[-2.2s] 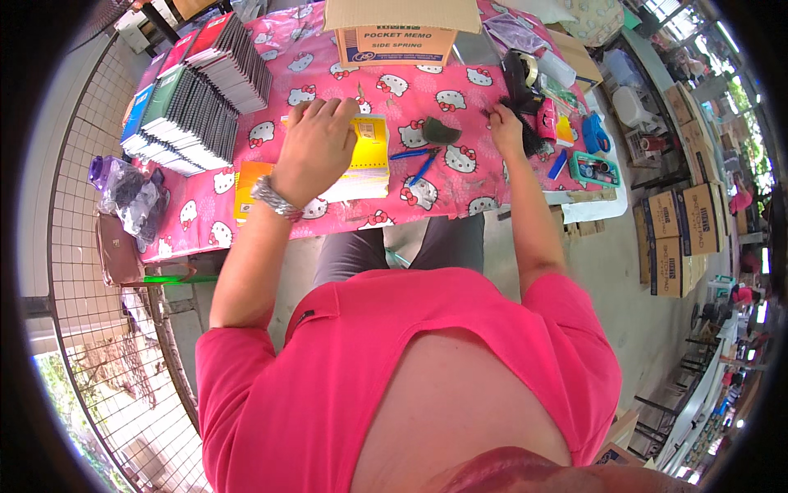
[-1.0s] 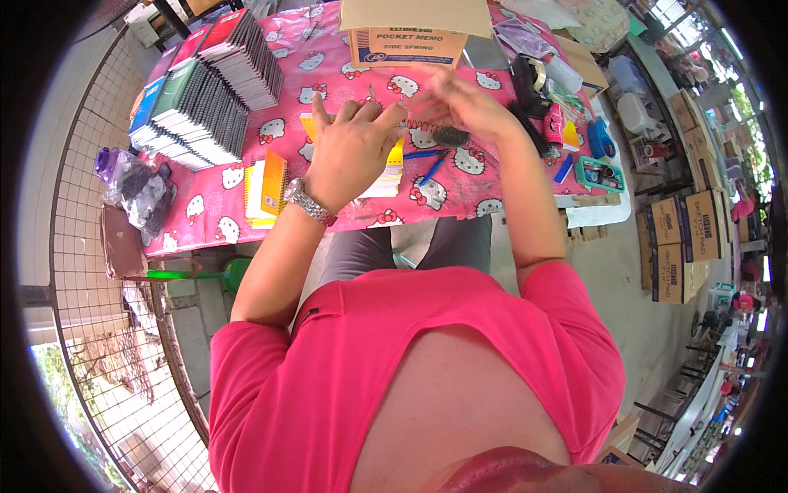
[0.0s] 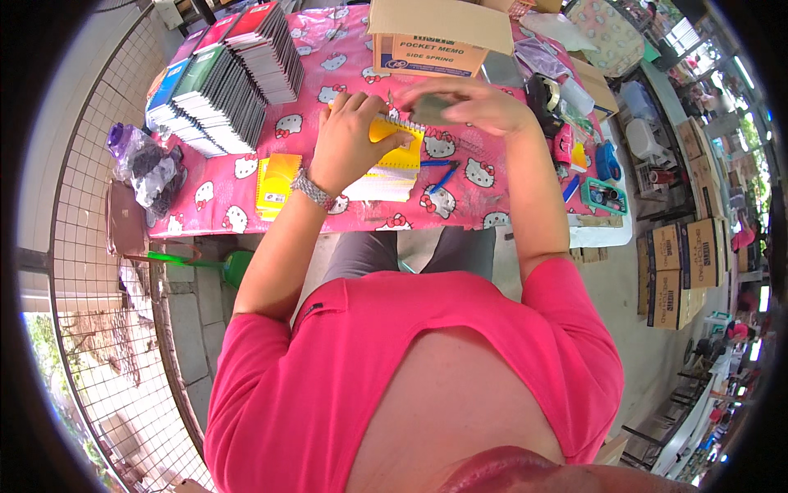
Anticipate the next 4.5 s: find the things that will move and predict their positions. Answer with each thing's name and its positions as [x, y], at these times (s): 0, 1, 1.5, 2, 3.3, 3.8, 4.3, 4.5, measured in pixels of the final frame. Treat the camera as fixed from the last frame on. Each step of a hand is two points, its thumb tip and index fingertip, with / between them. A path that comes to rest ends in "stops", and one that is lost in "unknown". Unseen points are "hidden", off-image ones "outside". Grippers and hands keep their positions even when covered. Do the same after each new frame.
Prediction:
dark green rubber pad: [433, 108] [458, 135] [463, 141] stops
blue-handled cutting pliers: [442, 170] [442, 170] [429, 180] [454, 176] [334, 216] [291, 219] [653, 133] [507, 187]
yellow pocket notebook: [382, 134] [392, 119] [382, 107] [386, 110] [384, 107] [381, 106] [297, 110] [267, 182]
black spiral binding coil: [415, 128] [408, 98] [378, 88] [382, 89] [383, 89] [378, 91] [278, 98] hidden
left hand: [402, 138]/[383, 114] [368, 111]/[358, 101] [364, 93]/[352, 90] [360, 103]/[350, 97] [354, 107]/[344, 102] [344, 116]/[343, 105] [267, 136]/[264, 131] [249, 199]/[241, 197]
right hand: [443, 107]/[407, 88] [447, 115]/[456, 105] [424, 181]/[437, 163] [446, 185]/[463, 162] [394, 174]/[399, 125] [375, 171]/[375, 124] [430, 161]/[442, 127] [439, 192]/[447, 170]

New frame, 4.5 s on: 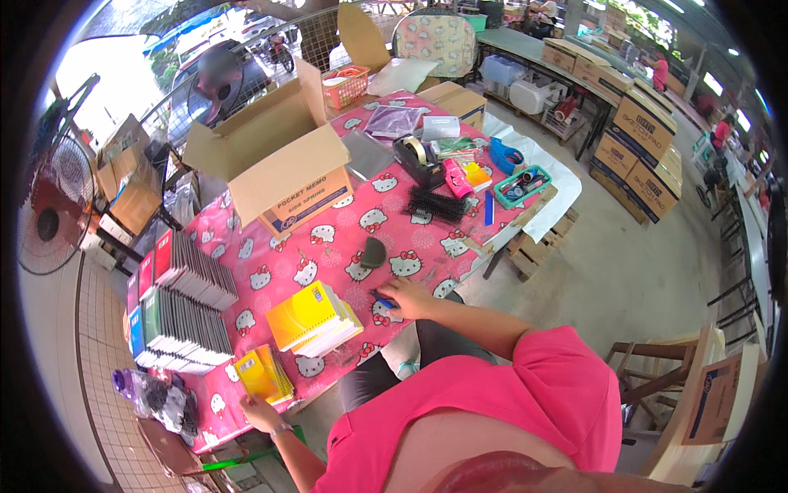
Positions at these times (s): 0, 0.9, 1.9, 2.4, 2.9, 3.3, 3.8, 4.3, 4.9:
dark green rubber pad: [372, 253] [372, 253] [372, 253] [372, 253] [372, 253] [372, 253] [363, 260] [329, 254] [316, 261]
yellow pocket notebook: [300, 313] [302, 308] [299, 302] [304, 304] [299, 306] [300, 301] [296, 302] [300, 296] [306, 299]
black spiral binding coil: hidden [427, 203] [325, 285] [331, 290] [332, 293] [340, 298] [371, 290] [340, 284] [318, 288]
left hand: [252, 394]/[246, 395] [318, 332]/[318, 315] [301, 303]/[296, 291] [309, 304]/[305, 298] [313, 308]/[306, 297] [326, 306]/[316, 295] [320, 302]/[317, 296] [319, 294]/[296, 286] [317, 297]/[296, 285]
right hand: [385, 303]/[378, 282] [428, 212]/[425, 201] [327, 289]/[315, 281] [336, 291]/[321, 288] [334, 303]/[321, 287] [339, 299]/[307, 276] [360, 260]/[361, 244] [319, 262]/[309, 261] [314, 276]/[300, 271]

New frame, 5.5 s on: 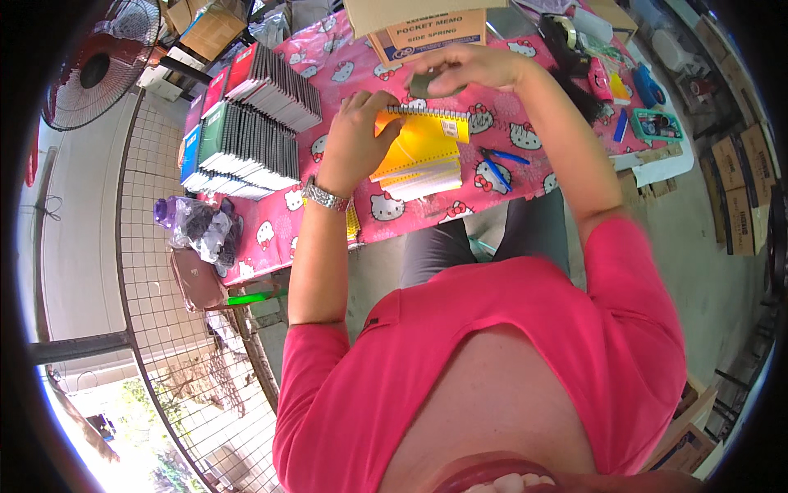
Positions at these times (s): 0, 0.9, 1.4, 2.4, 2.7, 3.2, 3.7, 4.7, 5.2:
dark green rubber pad: [427, 85] [488, 122] [488, 122] [488, 122] [488, 122] [488, 122] [488, 122] hidden hidden
blue-handled cutting pliers: [497, 163] [494, 160] [460, 144] [412, 181] [498, 149] [496, 178] stops
yellow pocket notebook: [422, 126] [417, 126] [408, 131] [389, 120] [312, 202] [332, 201] stops
yellow pocket notebook: [416, 150] [416, 150] [416, 150] [416, 150] [416, 150] [416, 150] [402, 146] [408, 124] [423, 128]
black spiral binding coil: [431, 112] [430, 94] [408, 93] [389, 103] [307, 184] hidden hidden hidden hidden
black spiral binding coil: hidden hidden hidden hidden hidden hidden hidden [452, 104] [450, 121]
left hand: [396, 120]/[391, 100] [394, 122]/[386, 112] [382, 120]/[373, 116] [360, 142]/[354, 128] [287, 168]/[283, 161] [324, 163]/[314, 139] [425, 176]/[430, 156] [413, 117]/[410, 107] [430, 126]/[425, 109]
right hand: [435, 101]/[413, 90] [490, 173]/[495, 143] [453, 168]/[462, 119] [418, 166]/[395, 158] [491, 162]/[492, 138] [555, 109]/[561, 98] [547, 91]/[544, 82] [448, 109]/[434, 98] [445, 115]/[430, 83]

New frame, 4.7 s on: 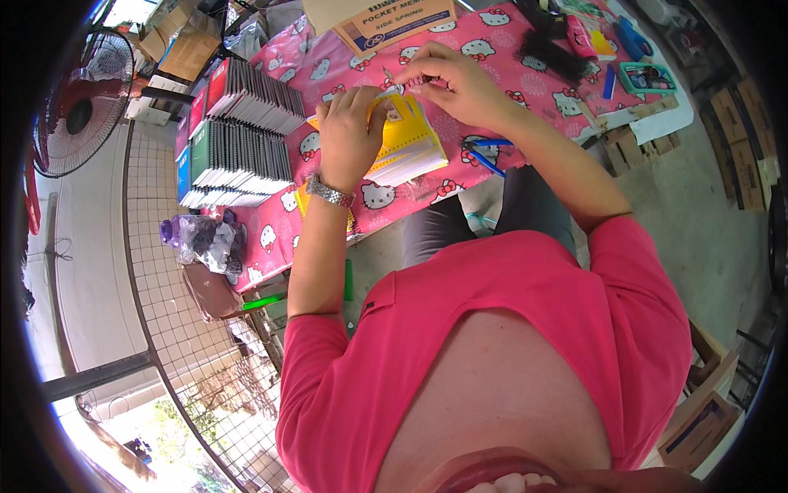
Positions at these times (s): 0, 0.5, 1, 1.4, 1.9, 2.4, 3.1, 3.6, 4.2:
dark green rubber pad: hidden hidden [443, 77] [411, 84] [405, 69] [385, 71] [479, 87] stops
blue-handled cutting pliers: [484, 152] [484, 152] [484, 152] [484, 152] [484, 152] [484, 152] [493, 132] [375, 134] [431, 103]
yellow pocket notebook: [363, 112] [373, 114] [367, 118] [387, 117] [380, 114] [380, 117] [370, 99] [380, 92] [280, 151]
black spiral binding coil: [416, 84] [416, 101] [431, 119] [415, 103] [394, 98] [377, 103] [361, 80] [373, 84] [258, 156]
left hand: [382, 104]/[377, 93] [398, 109]/[391, 93] [384, 117]/[366, 104] [401, 118]/[377, 104] [390, 115]/[364, 97] [362, 118]/[343, 103] [343, 107]/[341, 107] [346, 127]/[342, 117] [282, 185]/[278, 181]
right hand: [413, 89]/[396, 81] [410, 96]/[388, 67] [439, 93]/[432, 77] [419, 95]/[397, 79] [415, 76]/[386, 65] [382, 87]/[366, 75] [483, 147]/[488, 120] [381, 153]/[372, 117] [427, 123]/[424, 95]

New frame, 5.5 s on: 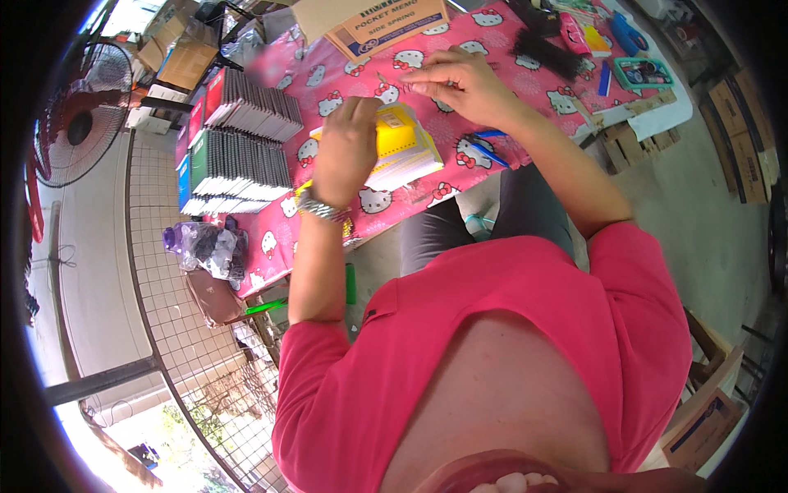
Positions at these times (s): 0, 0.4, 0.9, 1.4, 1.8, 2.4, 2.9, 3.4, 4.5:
dark green rubber pad: [471, 90] [471, 90] [471, 90] [470, 90] [469, 90] [406, 87] [407, 88] [370, 95] [466, 86]
blue-handled cutting pliers: [485, 144] [485, 144] [485, 144] [485, 144] [485, 144] [485, 144] [485, 144] [485, 144] [502, 111]
yellow pocket notebook: [366, 127] [362, 126] [360, 136] [365, 135] [375, 126] [384, 126] [383, 134] [383, 127] [378, 106]
black spiral binding coil: [428, 84] [420, 91] [406, 108] [421, 117] [437, 132] [419, 114] [422, 120] [386, 110] [376, 87]
left hand: [373, 121]/[380, 105] [387, 116]/[382, 106] [384, 122]/[377, 108] [397, 122]/[390, 114] [397, 125]/[394, 113] [400, 130]/[375, 116] [400, 129]/[373, 117] [376, 126]/[351, 117] [355, 113]/[352, 111]
right hand: [421, 91]/[411, 81] [414, 96]/[402, 90] [403, 115]/[393, 100] [409, 88]/[404, 71] [460, 109]/[456, 86] [418, 98]/[386, 95] [416, 108]/[385, 104] [388, 102]/[360, 104] [496, 120]/[506, 97]

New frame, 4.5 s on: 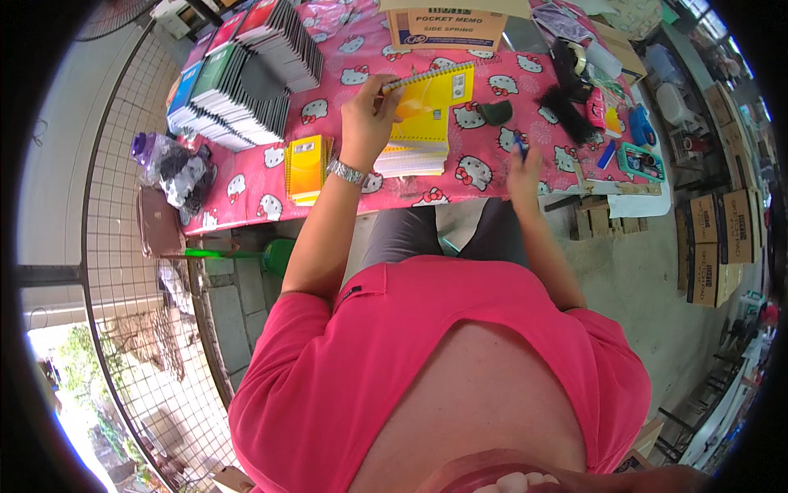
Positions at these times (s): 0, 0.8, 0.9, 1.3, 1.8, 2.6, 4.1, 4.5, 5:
blue-handled cutting pliers: [521, 145] [423, 136] [456, 120] [492, 173] stops
yellow pocket notebook: [431, 91] [413, 79] [361, 82] [313, 163] [320, 147] stops
yellow pocket notebook: [416, 126] [416, 126] [416, 126] [416, 126] [416, 126] [407, 122] [405, 110] [402, 106] [409, 108]
black spiral binding coil: [428, 75] [420, 72] [366, 76] [326, 168] hidden hidden hidden hidden hidden
black spiral binding coil: hidden hidden hidden hidden hidden [487, 97] [468, 98] [456, 105] [462, 117]
left hand: [399, 88]/[395, 86] [378, 99]/[379, 85] [335, 102]/[332, 88] [313, 141]/[310, 129] [407, 150]/[414, 128] [405, 145]/[415, 135] [420, 107]/[424, 94] [421, 107]/[424, 95] [438, 120]/[441, 103]
right hand: [507, 151]/[522, 135] [424, 133]/[417, 112] [449, 131]/[448, 101] [495, 141]/[501, 125] [548, 118]/[549, 100] [487, 107]/[485, 89] [464, 105]/[453, 87] [460, 107]/[445, 91] [456, 124]/[450, 91]

